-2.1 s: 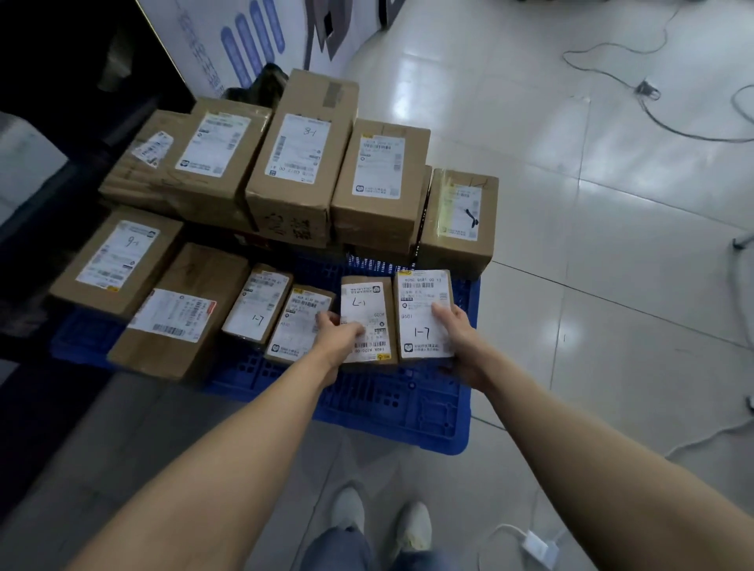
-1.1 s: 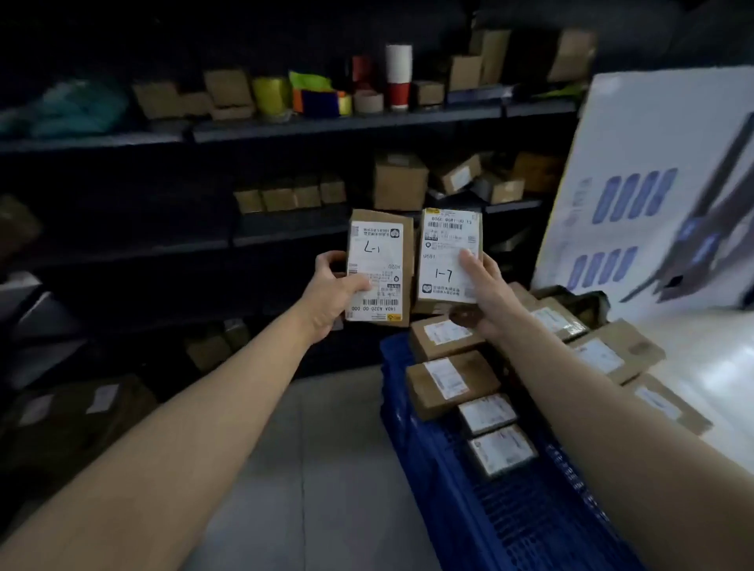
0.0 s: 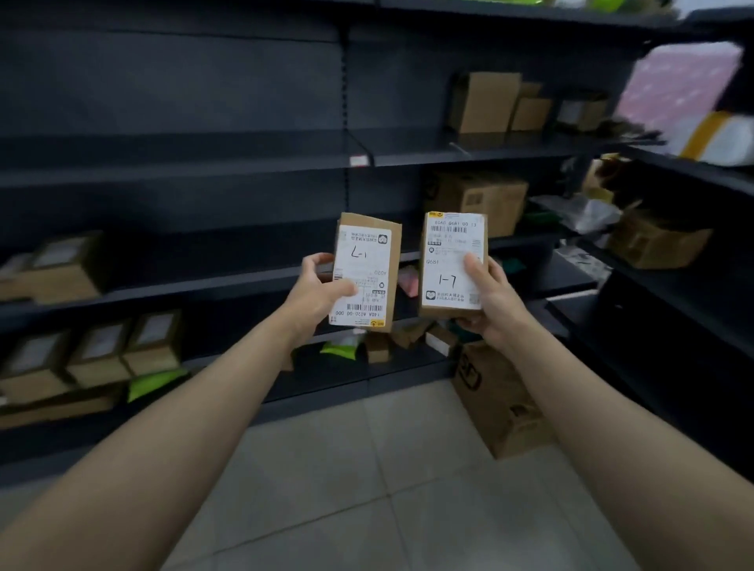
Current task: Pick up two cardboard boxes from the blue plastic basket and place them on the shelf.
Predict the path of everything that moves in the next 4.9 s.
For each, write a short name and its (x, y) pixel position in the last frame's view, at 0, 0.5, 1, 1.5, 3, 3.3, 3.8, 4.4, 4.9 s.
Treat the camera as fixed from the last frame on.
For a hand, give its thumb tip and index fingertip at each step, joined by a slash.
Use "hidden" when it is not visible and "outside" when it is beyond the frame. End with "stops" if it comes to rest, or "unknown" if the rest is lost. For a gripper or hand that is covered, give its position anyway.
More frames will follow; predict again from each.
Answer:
small cardboard box with upside-down 1-7 label: (366, 273) (256, 268) (109, 263) (57, 263) (119, 258) (99, 240) (61, 208) hidden hidden
small thick cardboard box marked 1-7: (454, 264) (333, 234) (199, 231) (140, 238) (147, 242) (136, 234) (93, 197) hidden hidden
left hand: (355, 290)/(334, 255) (247, 288)/(209, 265) (113, 284)/(74, 266) (63, 281)/(36, 269) (117, 266)/(110, 268) (114, 247)/(114, 237) (156, 182)/(167, 172) (393, 226)/(419, 210) outside
right hand: (464, 258)/(469, 256) (338, 229)/(343, 226) (210, 225)/(225, 223) (152, 233)/(178, 235) (161, 243)/(167, 257) (172, 239)/(173, 248) (179, 184)/(197, 175) (419, 250)/(455, 233) unknown

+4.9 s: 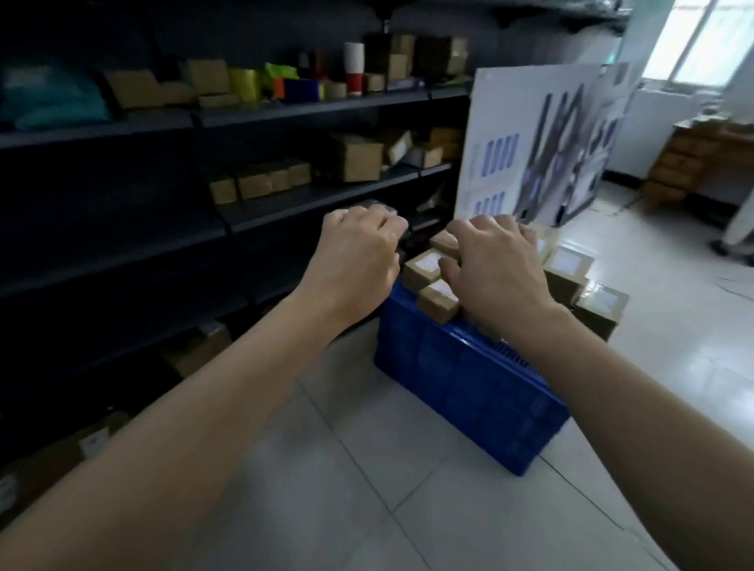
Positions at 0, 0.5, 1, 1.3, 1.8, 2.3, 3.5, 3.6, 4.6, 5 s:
small flat cardboard box marked 1-7: hidden (482, 306) (482, 306) (482, 306) (485, 302) (483, 308) (483, 195) (470, 181) (119, 275) hidden
small flat cardboard box with faintly marked label: hidden (502, 321) (502, 321) (502, 321) (502, 318) (501, 325) (519, 199) (505, 184) (186, 224) outside
left hand: (393, 253)/(400, 222) (461, 219)/(469, 201) (493, 233)/(494, 227) (487, 258)/(486, 255) (481, 301)/(481, 294) (485, 314)/(477, 302) (487, 188)/(486, 193) (475, 174)/(472, 179) (121, 276)/(61, 290) unknown
right hand: (443, 255)/(453, 233) (510, 235)/(530, 221) (524, 254)/(538, 249) (518, 271)/(532, 271) (511, 311)/(523, 319) (506, 319)/(510, 328) (524, 196)/(528, 201) (512, 180)/(515, 185) (198, 213)/(180, 206) outside

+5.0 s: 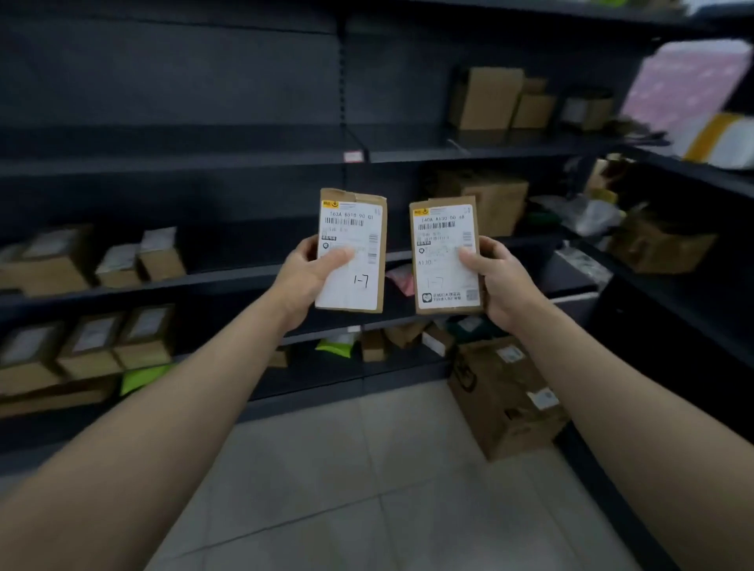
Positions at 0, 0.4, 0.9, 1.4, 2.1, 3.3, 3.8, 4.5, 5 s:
small flat cardboard box marked 1-7: (351, 252) (237, 240) (187, 242) (172, 236) (187, 217) (200, 247) (185, 224) hidden hidden
small flat cardboard box with faintly marked label: (447, 255) (325, 222) (271, 222) (238, 235) (245, 217) (233, 240) (216, 211) hidden hidden
left hand: (350, 253)/(334, 238) (241, 241)/(215, 235) (187, 242)/(167, 238) (172, 236)/(162, 235) (188, 214)/(178, 216) (200, 243)/(190, 248) (231, 219)/(240, 216) (392, 167)/(404, 162) outside
right hand: (457, 253)/(466, 242) (336, 219)/(339, 207) (278, 217)/(284, 208) (244, 231)/(255, 225) (250, 214)/(256, 212) (242, 240)/(248, 247) (256, 222)/(264, 220) (410, 180)/(426, 168) outside

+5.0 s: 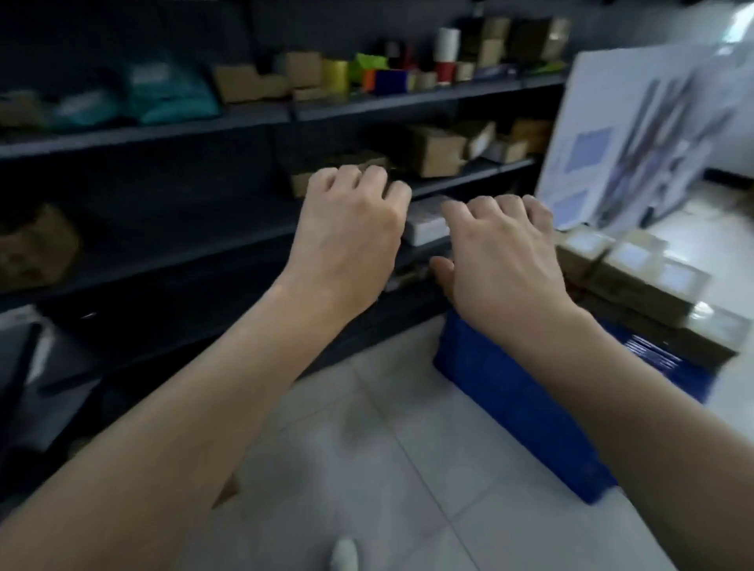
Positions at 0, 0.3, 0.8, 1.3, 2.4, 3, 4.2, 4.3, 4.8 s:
medium cardboard box with 1-6 on its label: hidden (517, 267) (517, 267) (517, 267) (505, 252) (469, 138) hidden hidden hidden
taped cardboard box marked 1-6: hidden (528, 301) (528, 301) (528, 301) (534, 282) (514, 168) hidden hidden hidden
left hand: (385, 218)/(389, 190) (522, 182)/(525, 175) (535, 205)/(533, 198) (511, 242)/(505, 240) (503, 252)/(491, 253) (463, 143)/(446, 147) unknown
right hand: (435, 252)/(450, 214) (569, 221)/(591, 197) (586, 227)/(606, 221) (554, 263)/(568, 266) (540, 278)/(556, 292) (518, 160)/(529, 165) unknown

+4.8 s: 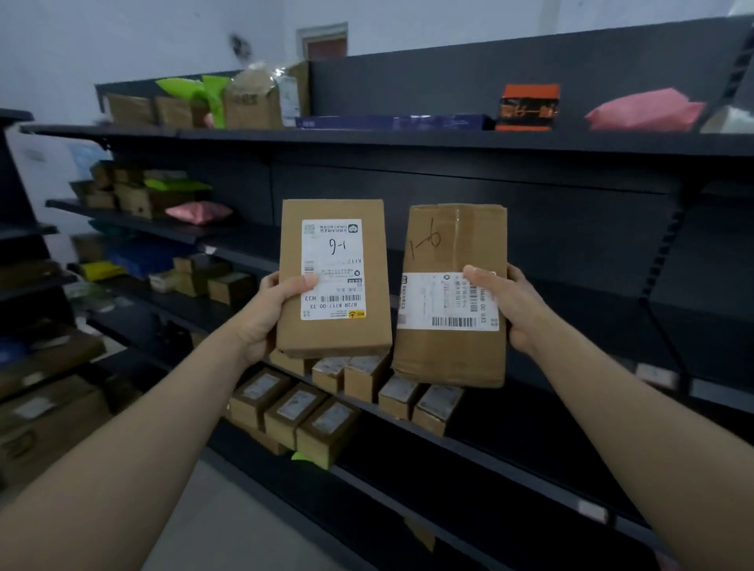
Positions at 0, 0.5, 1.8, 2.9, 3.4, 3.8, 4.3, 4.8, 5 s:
medium cardboard box with 1-6 on its label: (335, 277) (249, 236) (246, 222) hidden hidden hidden hidden hidden hidden
taped cardboard box marked 1-6: (451, 294) (340, 251) (305, 241) hidden hidden hidden hidden hidden hidden
left hand: (318, 284)/(297, 278) (229, 232)/(224, 232) (238, 204)/(245, 221) (323, 214)/(342, 201) unknown
right hand: (462, 274)/(485, 265) (330, 230)/(359, 230) (297, 216)/(296, 226) (346, 252)/(367, 241) unknown

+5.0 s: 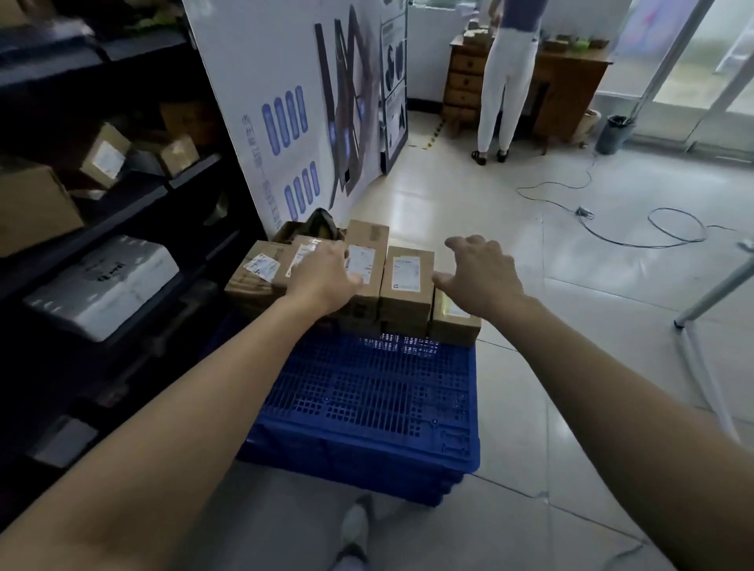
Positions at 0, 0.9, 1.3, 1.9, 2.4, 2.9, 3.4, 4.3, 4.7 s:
long cardboard box with 1-8 on its label: (363, 266) (360, 261) (361, 264) (367, 209) (285, 136) outside hidden hidden hidden
medium cardboard box marked 1-8: (408, 283) (408, 276) (409, 282) (424, 227) (369, 158) (31, 211) hidden hidden hidden
left hand: (360, 273)/(346, 252) (355, 274)/(344, 268) (362, 271)/(355, 272) (367, 214)/(351, 214) (276, 156)/(254, 148) outside unknown
right hand: (437, 271)/(449, 242) (412, 276)/(431, 284) (411, 281)/(419, 295) (433, 225)/(435, 238) (385, 154)/(367, 167) (63, 187)/(56, 219) unknown

